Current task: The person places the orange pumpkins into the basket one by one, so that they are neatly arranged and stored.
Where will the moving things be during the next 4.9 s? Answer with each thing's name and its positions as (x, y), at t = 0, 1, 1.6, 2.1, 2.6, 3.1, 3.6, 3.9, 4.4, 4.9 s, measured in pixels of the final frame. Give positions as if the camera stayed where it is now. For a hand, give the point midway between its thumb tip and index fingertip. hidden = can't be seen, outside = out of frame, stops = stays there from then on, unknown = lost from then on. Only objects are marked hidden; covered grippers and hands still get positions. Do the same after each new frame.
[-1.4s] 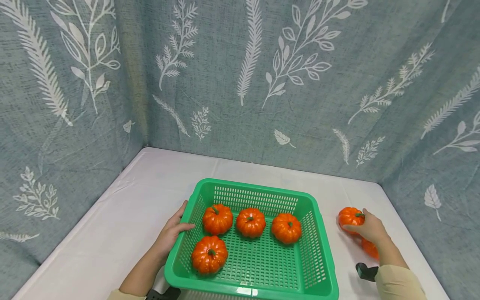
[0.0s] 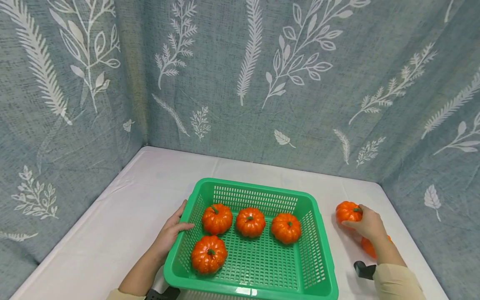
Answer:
orange pumpkin: (349, 214) (335, 194) (322, 187) (303, 186) (275, 203) (255, 231) (250, 248) (248, 255) stops
right hand: (338, 212) (324, 192) (312, 185) (292, 186) (266, 200) (246, 230) (240, 245) (239, 251) stops

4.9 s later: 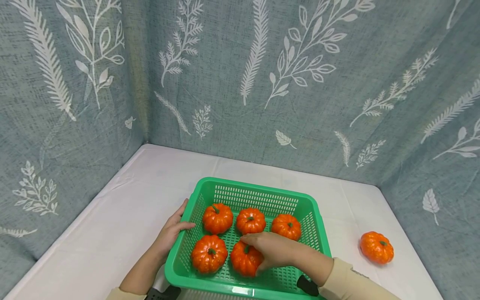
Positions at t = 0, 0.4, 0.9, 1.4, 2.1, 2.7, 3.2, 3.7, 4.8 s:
orange pumpkin: (377, 247) (377, 247) (377, 247) (377, 247) (377, 247) (377, 247) (377, 247) hidden (368, 232)
right hand: (238, 253) (239, 254) (239, 253) (242, 251) (278, 216) (323, 206) (351, 222) unknown

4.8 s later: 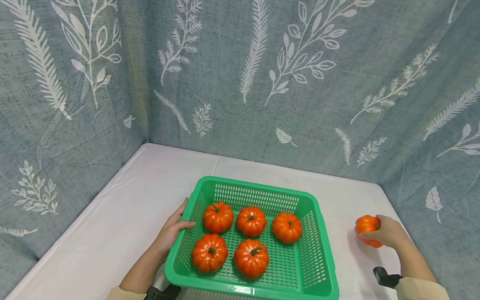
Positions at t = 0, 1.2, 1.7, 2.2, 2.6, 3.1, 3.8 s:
orange pumpkin: (371, 231) (328, 204) (306, 217) (292, 240) (291, 243) (293, 249) (288, 258)
right hand: (354, 223) (313, 199) (289, 213) (277, 236) (277, 240) (278, 247) (279, 256)

